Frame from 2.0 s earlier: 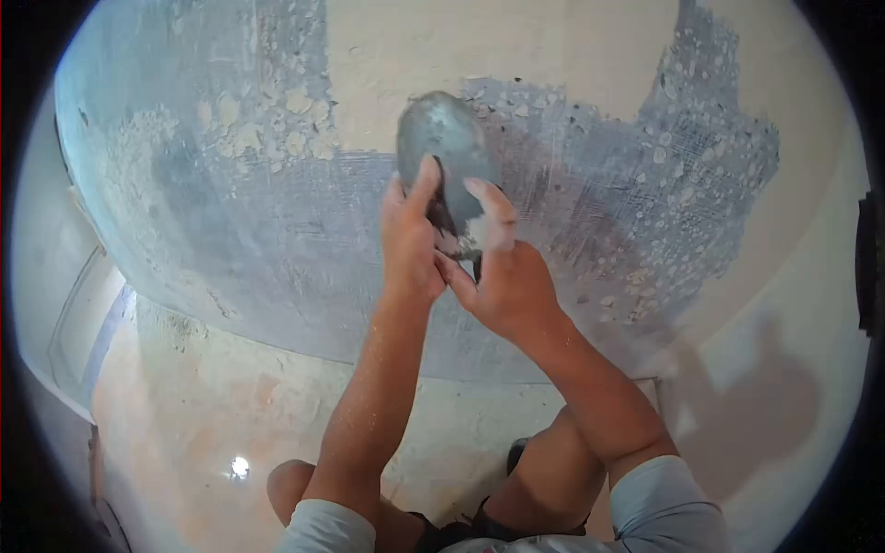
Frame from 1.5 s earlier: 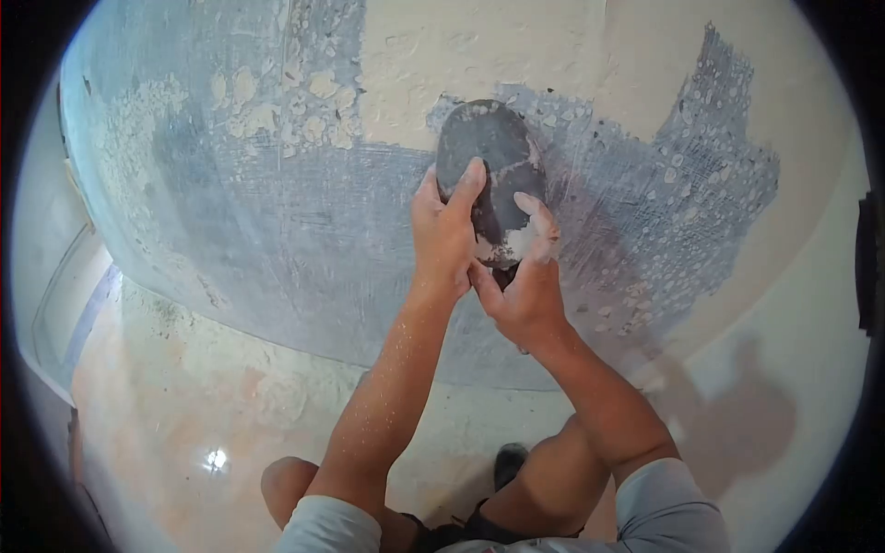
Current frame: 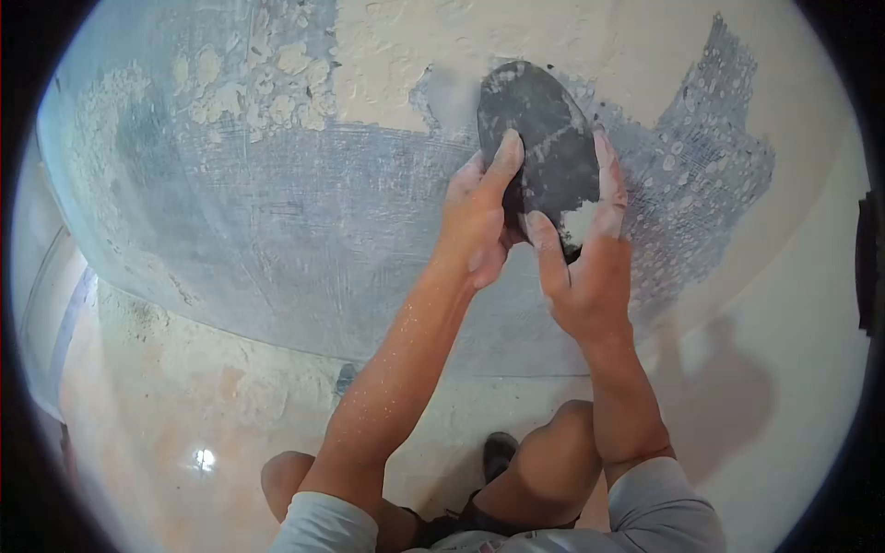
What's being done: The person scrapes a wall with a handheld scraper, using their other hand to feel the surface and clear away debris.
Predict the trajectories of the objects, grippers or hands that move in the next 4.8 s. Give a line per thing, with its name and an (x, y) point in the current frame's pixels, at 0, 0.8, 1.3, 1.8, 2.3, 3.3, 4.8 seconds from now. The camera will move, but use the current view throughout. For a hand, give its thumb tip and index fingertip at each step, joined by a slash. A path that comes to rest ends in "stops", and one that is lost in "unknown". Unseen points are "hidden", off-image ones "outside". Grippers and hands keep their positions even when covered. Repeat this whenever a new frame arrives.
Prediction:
dark oval metal scraper trowel: (542, 155) (530, 152) (532, 154) (513, 153) (515, 178) (499, 176) (454, 189)
left hand: (496, 132)/(522, 137) (479, 131)/(509, 136) (476, 134)/(511, 141) (476, 140)/(514, 148) (476, 156)/(508, 166) (471, 155)/(497, 164) (421, 165)/(436, 178)
right hand: (536, 217)/(598, 135) (519, 217)/(582, 138) (518, 217)/(581, 137) (519, 219)/(571, 138) (517, 233)/(572, 155) (493, 245)/(564, 161) (445, 264)/(520, 184)

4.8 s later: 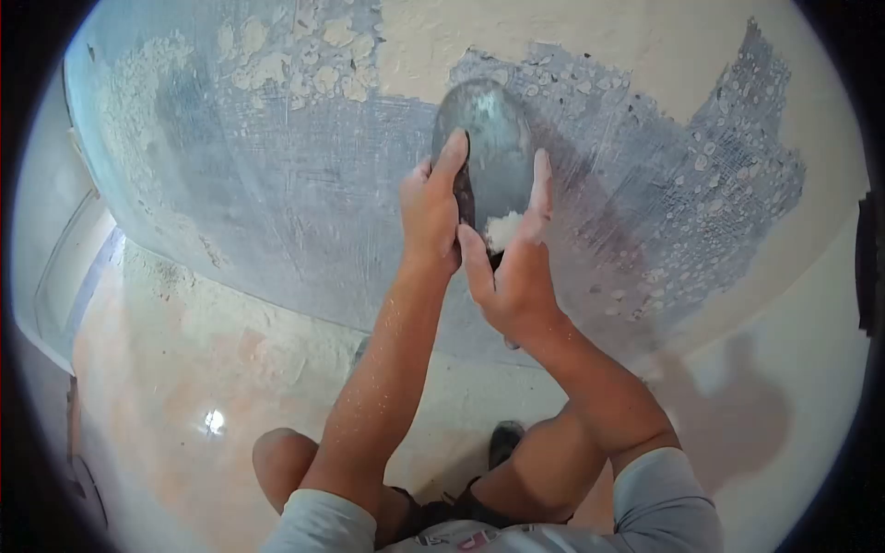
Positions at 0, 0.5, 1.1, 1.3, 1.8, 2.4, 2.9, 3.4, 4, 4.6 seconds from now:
dark oval metal scraper trowel: (488, 166) (488, 165) (442, 169) (411, 127) (415, 182) (414, 175) (417, 179) (420, 184) (422, 187) (442, 169)
left hand: (458, 140)/(472, 156) (460, 139)/(473, 154) (409, 137)/(412, 167) (386, 88)/(394, 102) (483, 251)/(466, 158) (415, 223)/(445, 159) (413, 213)/(441, 155) (411, 212)/(441, 155) (407, 234)/(448, 166) (431, 217)/(462, 156)
right hand: (474, 236)/(552, 165) (466, 238)/(547, 170) (411, 252)/(424, 202) (397, 240)/(393, 207) (420, 264)/(397, 261) (410, 265)/(382, 276) (410, 271)/(385, 289) (409, 275)/(383, 292) (401, 279)/(374, 293) (423, 272)/(394, 278)

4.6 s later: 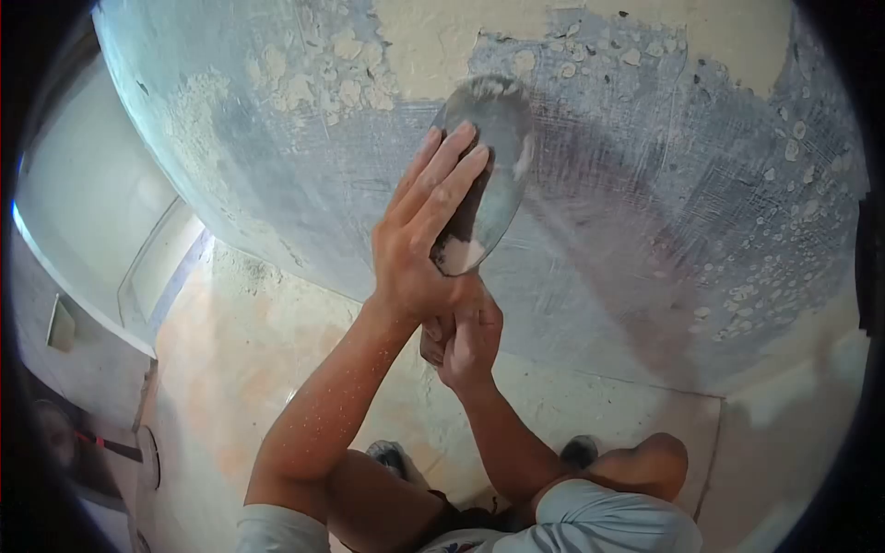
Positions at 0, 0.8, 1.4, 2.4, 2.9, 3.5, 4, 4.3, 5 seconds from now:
dark oval metal scraper trowel: (478, 176) (481, 173) (487, 179) (460, 170) (457, 183) (464, 189) (461, 167) (458, 182) (454, 162)
left hand: (467, 232)/(487, 163) (471, 237)/(493, 162) (473, 237)/(498, 167) (453, 223)/(463, 157) (447, 233)/(460, 167) (456, 226)/(459, 159) (454, 216)/(455, 144) (450, 230)/(458, 161) (451, 217)/(452, 147)
right hand: (467, 289)/(438, 294) (471, 283)/(438, 290) (474, 283)/(440, 291) (460, 279)/(429, 295) (462, 283)/(432, 299) (469, 279)/(444, 299) (468, 265)/(441, 290) (462, 273)/(437, 296) (467, 264)/(441, 291)

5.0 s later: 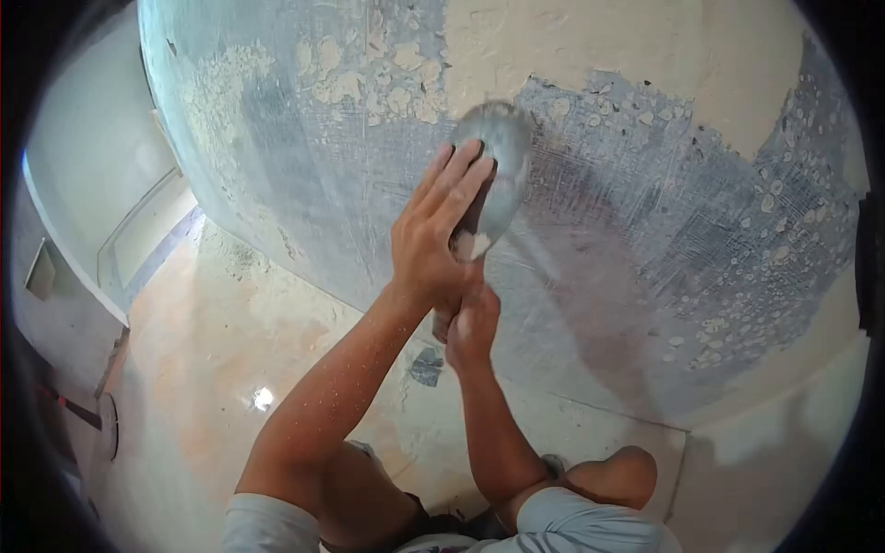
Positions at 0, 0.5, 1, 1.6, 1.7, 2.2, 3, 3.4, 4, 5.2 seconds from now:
dark oval metal scraper trowel: (485, 180) (479, 188) (477, 199) (488, 182) (492, 188) (503, 185) (515, 193) (514, 214) (517, 204) (468, 198)
left hand: (475, 227)/(493, 167) (469, 227)/(487, 166) (468, 234)/(487, 175) (479, 229)/(500, 166) (481, 233)/(499, 169) (491, 234)/(512, 177) (495, 245)/(526, 182) (494, 256)/(529, 195) (493, 254)/(533, 196) (468, 253)/(501, 195)
right hand: (480, 271)/(451, 293) (475, 280)/(450, 298) (472, 283)/(445, 299) (482, 273)/(453, 295) (480, 277)/(453, 298) (487, 277)/(459, 301) (484, 285)/(461, 310) (481, 295)/(455, 313) (482, 293)/(451, 316) (452, 295)/(443, 274)

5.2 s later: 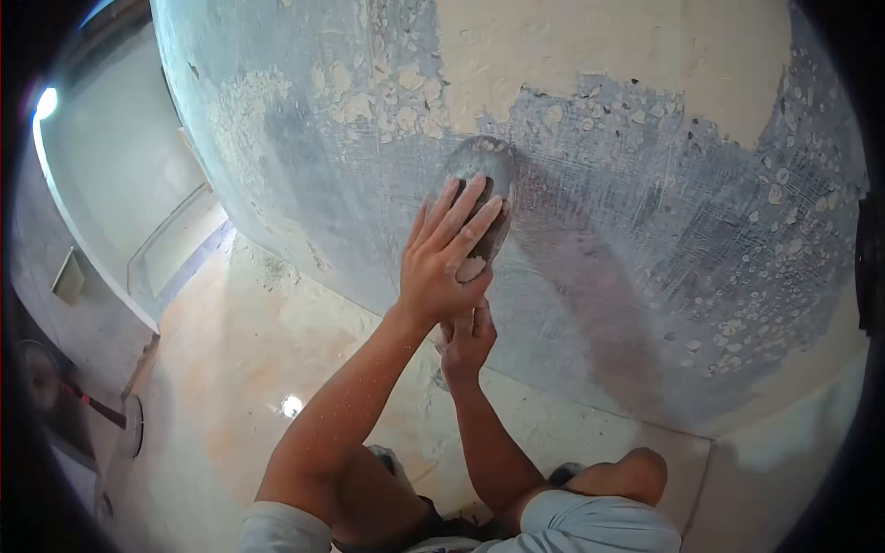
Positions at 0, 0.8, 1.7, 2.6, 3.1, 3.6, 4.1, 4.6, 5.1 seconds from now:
dark oval metal scraper trowel: (476, 207) (472, 183) (478, 184) (471, 195) (467, 188) (456, 193) (458, 207) (474, 198) (469, 174)
left hand: (477, 260)/(502, 203) (468, 233)/(492, 183) (479, 234)/(498, 184) (471, 239)/(488, 189) (465, 237)/(484, 186) (458, 237)/(481, 192) (457, 243)/(480, 195) (474, 236)/(495, 189) (469, 224)/(484, 171)
right hand: (464, 301)/(457, 281) (463, 292)/(450, 284) (466, 292)/(448, 313) (462, 295)/(445, 314) (458, 293)/(444, 310) (454, 296)/(438, 309) (454, 299)/(440, 312) (467, 293)/(452, 307) (469, 280)/(453, 298)

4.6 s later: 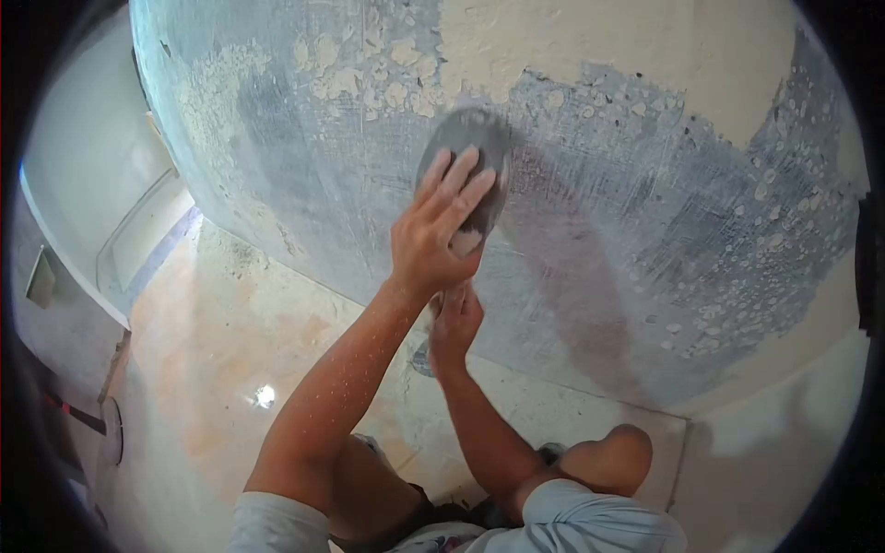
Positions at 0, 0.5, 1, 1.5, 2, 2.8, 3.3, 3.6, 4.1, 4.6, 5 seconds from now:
dark oval metal scraper trowel: (465, 180) (462, 155) (450, 140) (447, 147) (449, 148) (450, 141) (452, 142) (448, 134) (470, 127) (530, 103) (488, 71)
left hand: (465, 218)/(493, 171) (461, 206)/(483, 153) (455, 191)/(474, 135) (450, 191)/(469, 131) (455, 193)/(471, 132) (461, 188)/(469, 122) (451, 186)/(466, 121) (457, 182)/(465, 112) (519, 189)/(486, 112) (494, 193)/(438, 147) (517, 195)/(452, 153)
right hand: (455, 276)/(439, 291) (457, 263)/(440, 281) (453, 254)/(437, 272) (446, 257)/(429, 283) (448, 256)/(432, 294) (462, 248)/(444, 281) (459, 251)/(440, 282) (459, 245)/(441, 273) (473, 228)/(529, 175) (569, 186)/(550, 46) (533, 150)/(490, 47)

